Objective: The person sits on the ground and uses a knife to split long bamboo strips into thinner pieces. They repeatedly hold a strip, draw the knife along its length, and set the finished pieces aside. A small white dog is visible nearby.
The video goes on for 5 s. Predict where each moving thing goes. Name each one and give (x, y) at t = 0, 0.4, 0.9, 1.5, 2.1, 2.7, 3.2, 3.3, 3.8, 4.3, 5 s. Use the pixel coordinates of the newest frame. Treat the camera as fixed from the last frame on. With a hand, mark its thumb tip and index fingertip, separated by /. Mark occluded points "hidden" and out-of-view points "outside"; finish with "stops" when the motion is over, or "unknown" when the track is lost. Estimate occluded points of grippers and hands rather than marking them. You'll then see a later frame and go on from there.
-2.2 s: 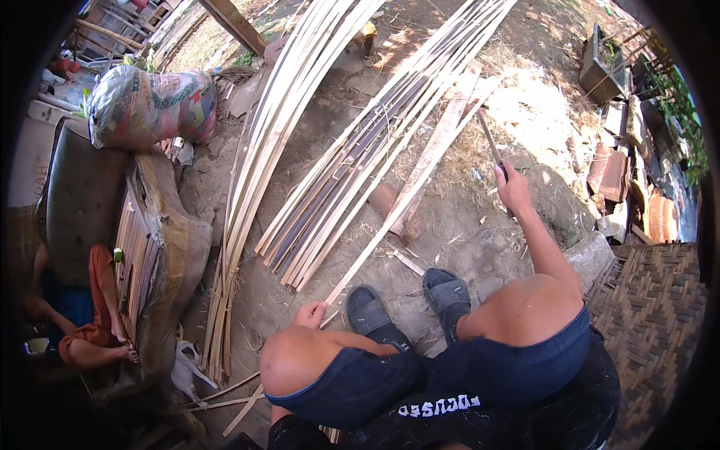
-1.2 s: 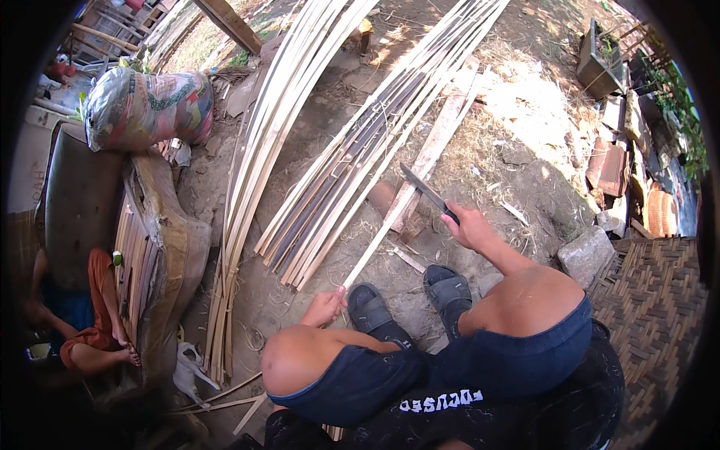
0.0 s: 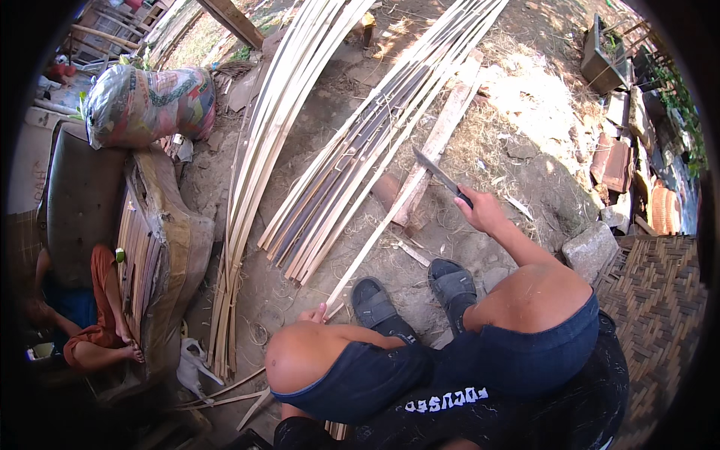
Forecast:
long knife with dark handle: (443, 179) (443, 179) (443, 179) (476, 161) (410, 214) (419, 202) (456, 173) (436, 177) (411, 208) (425, 195) (483, 162)
long pale bamboo strip: (360, 259) (366, 251) (366, 250) (366, 254) (362, 254) (356, 258) (356, 266) (346, 263) (343, 265) (342, 277) (363, 250)
left hand: (326, 302)/(328, 315) (341, 279)/(344, 292) (349, 269)/(351, 279) (356, 266)/(350, 276) (356, 259)/(355, 278) (350, 261)/(353, 275) (347, 273)/(349, 285) (339, 270)/(341, 282) (336, 274)/(338, 290) (335, 277)/(338, 291) (362, 252)/(358, 256)
right hand: (458, 200)/(459, 187) (458, 200)/(461, 188) (464, 201)/(465, 185) (483, 190)/(487, 178) (442, 223)/(443, 206) (439, 226)/(440, 209) (469, 189)/(473, 173) (446, 208)/(447, 194) (441, 231)/(442, 214) (449, 219)/(446, 202) (480, 189)/(483, 180)

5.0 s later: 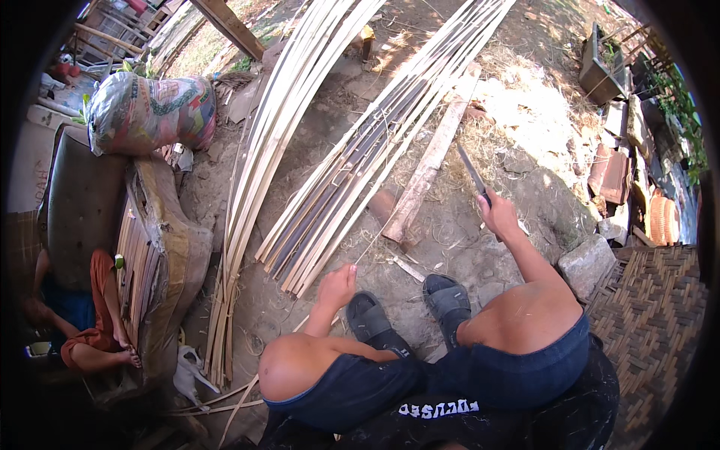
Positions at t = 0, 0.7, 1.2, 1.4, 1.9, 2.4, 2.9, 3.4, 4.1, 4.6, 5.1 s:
long knife with dark handle: (475, 177) (453, 187) (471, 208) (470, 203) (475, 201) (468, 198) (461, 195) (459, 210) stops
long pale bamboo strip: (354, 267) (356, 273) (247, 351) (193, 350) (229, 377) (189, 381) (260, 396) (260, 396) (292, 363) (257, 355) (263, 363)
left hand: (355, 267)/(351, 272) (351, 268)/(354, 286) (312, 218)/(331, 237) (305, 202)/(298, 209) (310, 312)/(306, 314) (273, 300)/(267, 302) (268, 342)/(269, 350) (261, 353)/(272, 352) (277, 356)/(285, 362) (272, 389)/(277, 389) (289, 346)/(305, 376)
right hand: (471, 205)/(475, 195) (462, 212)/(463, 201) (466, 199)/(465, 195) (468, 197)/(468, 191) (471, 197)/(470, 189) (477, 195)/(477, 182) (471, 203)/(472, 190) (338, 253)/(329, 231) (365, 323)/(347, 320) (322, 316)/(317, 310) (329, 297)/(312, 286)

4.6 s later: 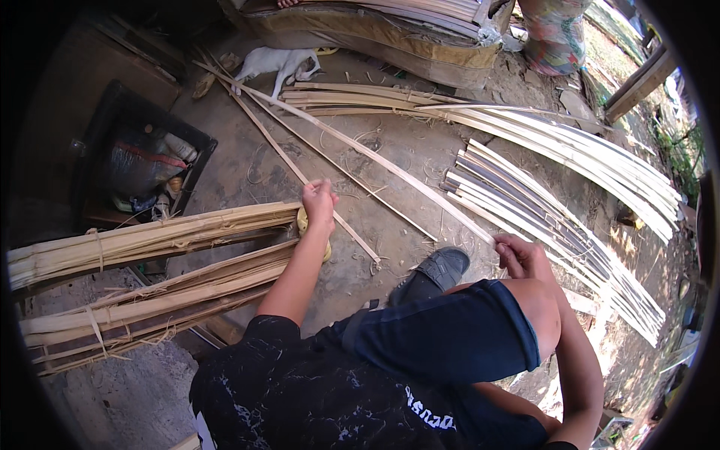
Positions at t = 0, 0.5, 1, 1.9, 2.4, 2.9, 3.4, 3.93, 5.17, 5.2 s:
long pale bamboo strip: (377, 159) (343, 158) (343, 158) (387, 173) (414, 181) (443, 206) (476, 197) (541, 261) (565, 272) (566, 272)
pale bamboo strip: (292, 166) (292, 166) (301, 156) (367, 165) (400, 179) (492, 246) hidden hidden (613, 395) (615, 398)
dark-skinned bamboo strip: (332, 163) (332, 163) (319, 164) (377, 171) (410, 185) (476, 236) (499, 220) (635, 348) (632, 382) (633, 384)
left hand: (325, 178)/(324, 183) (373, 186)/(335, 207) (349, 180)/(337, 184) (422, 190)/(423, 194) (398, 199)/(403, 210) (331, 137)/(347, 140) (486, 194)/(498, 204) (442, 216)/(440, 188) (490, 224)/(469, 226) (489, 227)/(469, 228)
right hand: (497, 251)/(493, 242) (529, 262)/(529, 241) (536, 296)/(533, 277) (538, 280)/(547, 248) (558, 294)/(572, 290) (591, 307)/(596, 319) (547, 264)/(559, 247) (589, 306)/(605, 319) (609, 290)/(600, 291) (606, 292)/(596, 293)

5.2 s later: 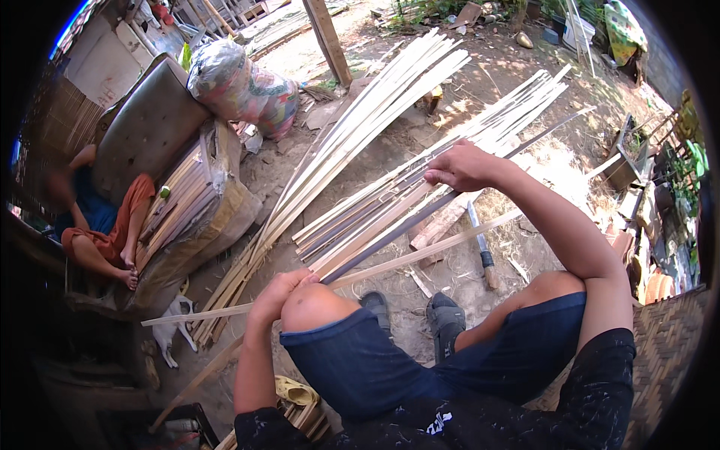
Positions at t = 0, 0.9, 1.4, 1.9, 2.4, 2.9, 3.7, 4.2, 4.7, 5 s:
long pale bamboo strip: (388, 219) (362, 216) (381, 225) (387, 231) (397, 231) (395, 232) (410, 205) (421, 181) (408, 194) (417, 205)
dark-skinned bamboo strip: (411, 222) (376, 227) (397, 217) (404, 220) (406, 226) (401, 231) (413, 206) (428, 177) (416, 190) (427, 192)
left hand: (314, 278)/(315, 289) (326, 260)/(320, 274) (348, 257)/(359, 258) (361, 261)/(371, 264) (376, 268)/(376, 257) (374, 260)/(371, 262) (323, 287)/(311, 254) (317, 313)/(302, 287) (398, 221)/(392, 206) (411, 235)/(402, 222)
right hand: (429, 175)/(435, 182) (396, 231)/(390, 208) (409, 212)/(408, 194) (414, 210)/(411, 193) (421, 214)/(428, 206) (422, 203)/(426, 204) (416, 200)/(421, 195) (444, 153)/(446, 152) (431, 210)/(410, 162) (412, 227)/(400, 217)

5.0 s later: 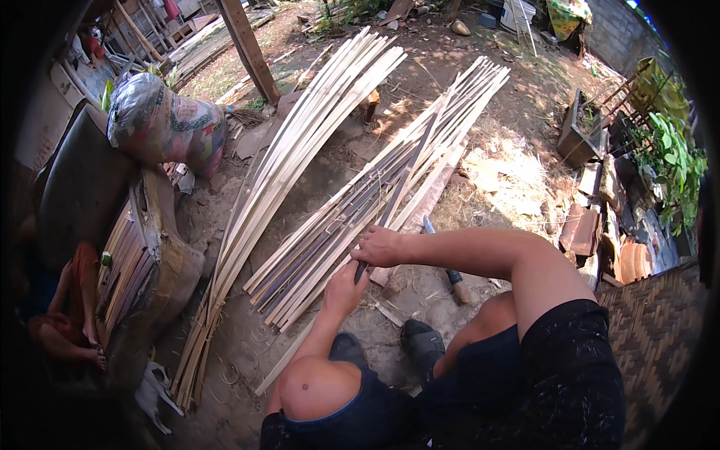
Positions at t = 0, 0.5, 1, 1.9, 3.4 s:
long pale bamboo strip: (371, 242) (355, 247) (349, 238) (333, 325) (336, 307)
dark-skinned bamboo strip: (380, 225) (364, 239) (357, 238) (338, 328) (341, 309)
left hand: (371, 277)/(359, 263) (322, 356)/(287, 324) (313, 372)/(287, 351) (334, 350)/(322, 330) (222, 391)/(205, 378)
right hand: (370, 266)/(354, 256) (361, 240)/(361, 238) (357, 227)/(356, 227) (383, 298)/(342, 275) (342, 319)/(321, 316)

